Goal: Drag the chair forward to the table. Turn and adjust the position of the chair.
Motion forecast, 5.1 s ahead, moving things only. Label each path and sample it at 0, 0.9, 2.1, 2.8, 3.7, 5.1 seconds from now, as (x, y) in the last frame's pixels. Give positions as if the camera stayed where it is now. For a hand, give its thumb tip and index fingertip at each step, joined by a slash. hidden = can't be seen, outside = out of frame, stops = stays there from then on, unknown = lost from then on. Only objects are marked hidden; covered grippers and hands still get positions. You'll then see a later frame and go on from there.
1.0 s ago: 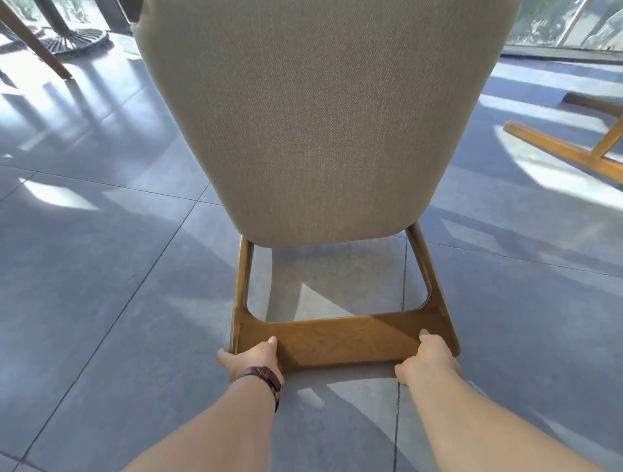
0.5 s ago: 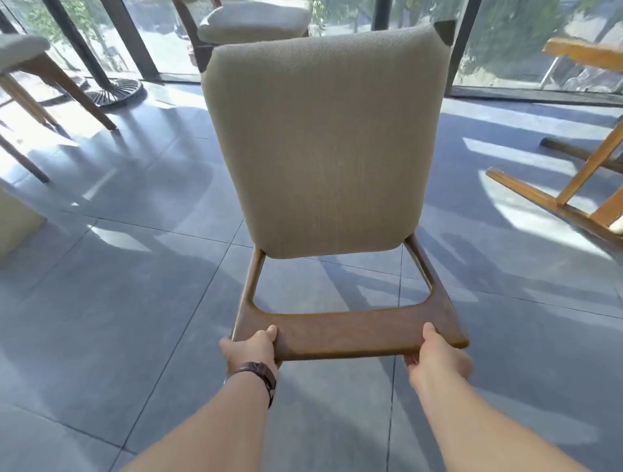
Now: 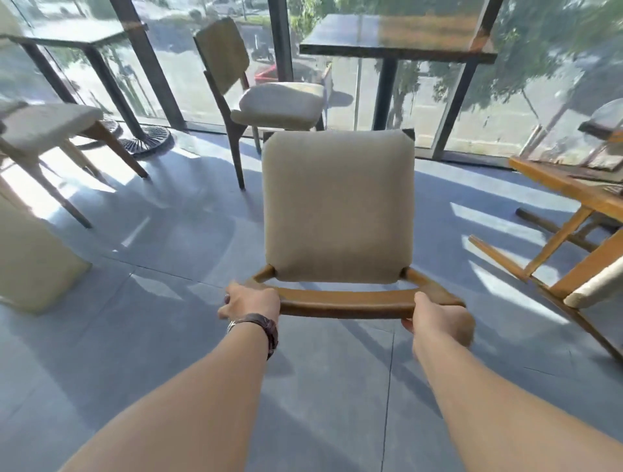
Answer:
wooden chair with beige seat: (339, 229) (348, 198) (364, 170) stops
left hand: (264, 290)/(244, 287) (313, 167)/(337, 172) (403, 75)/(404, 81) outside outside outside
right hand: (419, 293)/(438, 309) (360, 175)/(367, 177) (442, 60)/(445, 73) outside outside outside

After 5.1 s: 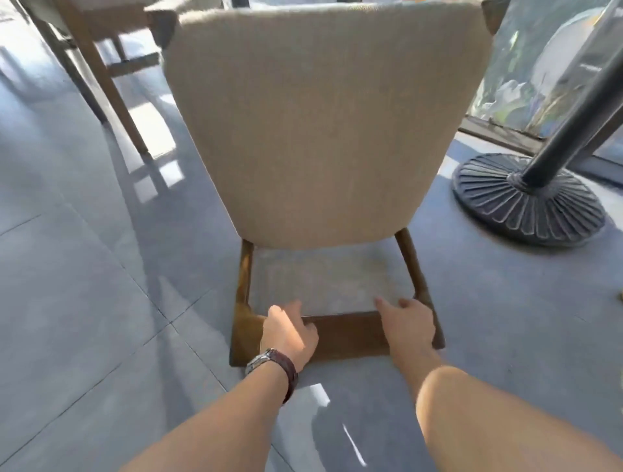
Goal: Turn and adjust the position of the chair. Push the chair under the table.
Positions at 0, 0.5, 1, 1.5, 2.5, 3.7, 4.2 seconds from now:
wooden chair with beige seat: (329, 170) (327, 173) (325, 175) (316, 142) outside outside outside

